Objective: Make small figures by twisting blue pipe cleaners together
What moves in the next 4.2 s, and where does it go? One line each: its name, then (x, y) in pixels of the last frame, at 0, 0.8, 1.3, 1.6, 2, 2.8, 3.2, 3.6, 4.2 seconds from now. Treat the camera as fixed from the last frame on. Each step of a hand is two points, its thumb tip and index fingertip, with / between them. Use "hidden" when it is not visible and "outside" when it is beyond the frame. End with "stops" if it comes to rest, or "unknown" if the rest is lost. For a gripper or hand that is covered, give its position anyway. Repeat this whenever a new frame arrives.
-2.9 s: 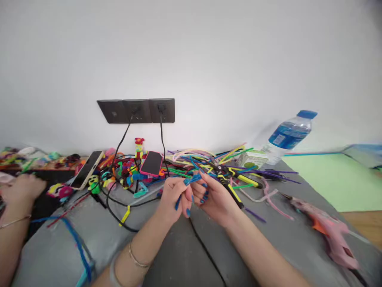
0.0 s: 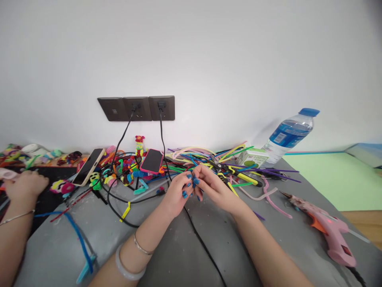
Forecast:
short folded blue pipe cleaner: (193, 179) (191, 179) (194, 170) (194, 174) (194, 174) (195, 175) (198, 180) stops
left hand: (194, 176)/(189, 183) (194, 177)/(190, 181) (195, 172)/(195, 178) (196, 176)/(200, 176) (195, 181)/(202, 176) (196, 178)/(197, 189) (198, 180)/(197, 193) (198, 180)/(202, 190) (199, 181)/(201, 193)
right hand: (195, 178)/(197, 182) (190, 177)/(194, 180) (197, 169)/(194, 169) (193, 171)/(193, 170) (195, 174)/(191, 167) (199, 174)/(190, 170) (197, 178)/(193, 173) (198, 172)/(195, 180) (201, 168)/(200, 174)

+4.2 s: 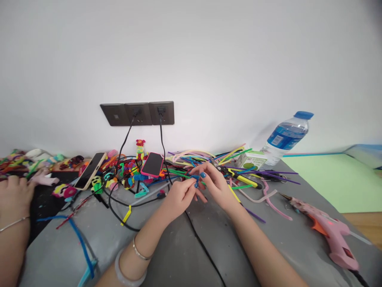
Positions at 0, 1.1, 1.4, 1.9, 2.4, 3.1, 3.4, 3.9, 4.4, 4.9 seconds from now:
short folded blue pipe cleaner: (198, 179) (207, 177) (206, 178) (196, 173) (195, 181) (193, 182) (194, 185) (196, 187) (200, 189) (195, 184)
left hand: (198, 184)/(201, 196) (202, 189)/(201, 205) (204, 192)/(207, 202) (196, 179)/(197, 191) (193, 179)/(193, 193) (191, 179)/(188, 189) (193, 183)/(186, 191) (195, 185)/(185, 192) (195, 185)/(185, 196) (197, 180)/(190, 192)
right hand: (200, 171)/(199, 177) (214, 164)/(212, 172) (208, 164)/(210, 175) (200, 172)/(196, 167) (197, 179)/(196, 181) (194, 180)/(194, 180) (195, 188)/(197, 184) (196, 186)/(198, 187) (202, 184)/(203, 184) (194, 184)/(198, 185)

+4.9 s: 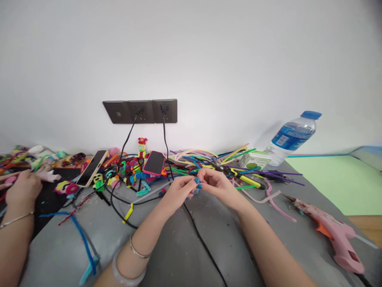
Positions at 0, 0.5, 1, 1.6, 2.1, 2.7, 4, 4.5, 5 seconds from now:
short folded blue pipe cleaner: (198, 183) (197, 186) (197, 183) (196, 175) (196, 176) (196, 178) (197, 181) (195, 178) (195, 177)
left hand: (200, 180)/(193, 191) (198, 187)/(188, 195) (196, 184)/(186, 195) (193, 175)/(195, 184) (195, 180)/(196, 188) (194, 182)/(192, 192) (196, 181)/(192, 191) (193, 180)/(192, 190) (195, 178)/(193, 190)
right hand: (198, 183)/(201, 185) (200, 185)/(202, 186) (201, 179)/(202, 181) (199, 172)/(200, 172) (197, 174)/(197, 174) (198, 180)/(196, 176) (202, 181)/(198, 178) (199, 179)/(195, 179) (198, 173)/(197, 177)

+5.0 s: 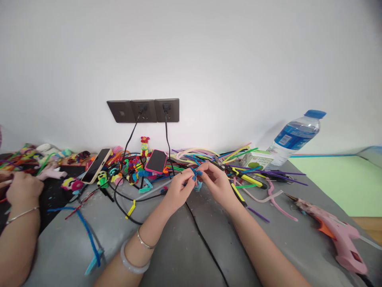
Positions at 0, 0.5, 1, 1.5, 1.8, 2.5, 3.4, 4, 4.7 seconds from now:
short folded blue pipe cleaner: (196, 175) (198, 175) (194, 174) (198, 174) (236, 156) (210, 192) (199, 195) stops
blue pipe cleaner: hidden hidden hidden hidden (191, 174) (192, 170) (204, 174) (202, 169) (199, 169)
left hand: (196, 176)/(194, 187) (198, 177)/(195, 189) (196, 172)/(189, 185) (197, 177)/(190, 193) (192, 173)/(188, 190) (194, 175)/(200, 176) (199, 180)/(205, 182) (192, 174)/(192, 180) (192, 172)/(191, 169)
right hand: (199, 171)/(198, 175) (199, 175)/(197, 176) (197, 173)/(196, 175) (204, 166)/(206, 174) (242, 151)/(240, 156) (204, 186)/(208, 188) (211, 164)/(213, 166) (216, 163)/(219, 166) (201, 170)/(199, 168)

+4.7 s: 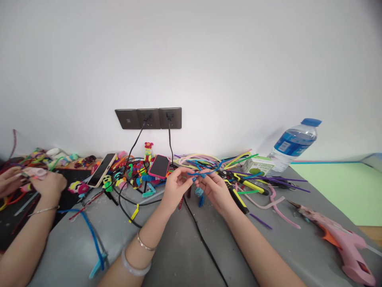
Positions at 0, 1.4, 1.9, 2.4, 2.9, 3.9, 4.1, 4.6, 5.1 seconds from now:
blue pipe cleaner: (201, 174) (205, 185) (206, 184) (204, 178) (204, 178) (198, 178) (195, 175) (195, 176) (203, 184)
left hand: (195, 177)/(194, 174) (201, 185)/(198, 180) (206, 191)/(198, 185) (198, 183)/(201, 178) (197, 183)/(199, 181) (196, 175)/(195, 174) (191, 171)/(190, 172) (194, 173)/(190, 170) (207, 191)/(194, 183)
right hand: (203, 175)/(201, 173) (207, 184)/(211, 185) (203, 187)/(204, 187) (204, 175)/(206, 178) (204, 175)/(205, 179) (198, 179)/(199, 180) (198, 179)/(197, 177) (201, 175)/(200, 176) (206, 180)/(206, 179)

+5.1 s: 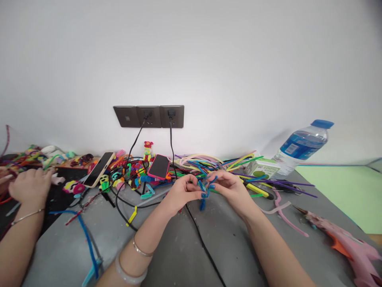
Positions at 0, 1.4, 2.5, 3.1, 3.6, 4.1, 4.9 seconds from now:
blue pipe cleaner: (205, 187) (204, 180) (199, 180) (199, 185) (203, 195) (200, 184) (200, 179)
left hand: (210, 194)/(196, 186) (200, 186)/(208, 188) (196, 175)/(194, 175) (200, 183)/(194, 177) (206, 197)/(199, 189) (202, 187)/(202, 180) (201, 181)/(194, 172)
right hand: (209, 183)/(208, 181) (209, 176)/(208, 171) (204, 182)/(203, 183) (205, 186)/(205, 188) (207, 196)/(209, 198) (205, 182)/(205, 185) (205, 182)/(206, 183)

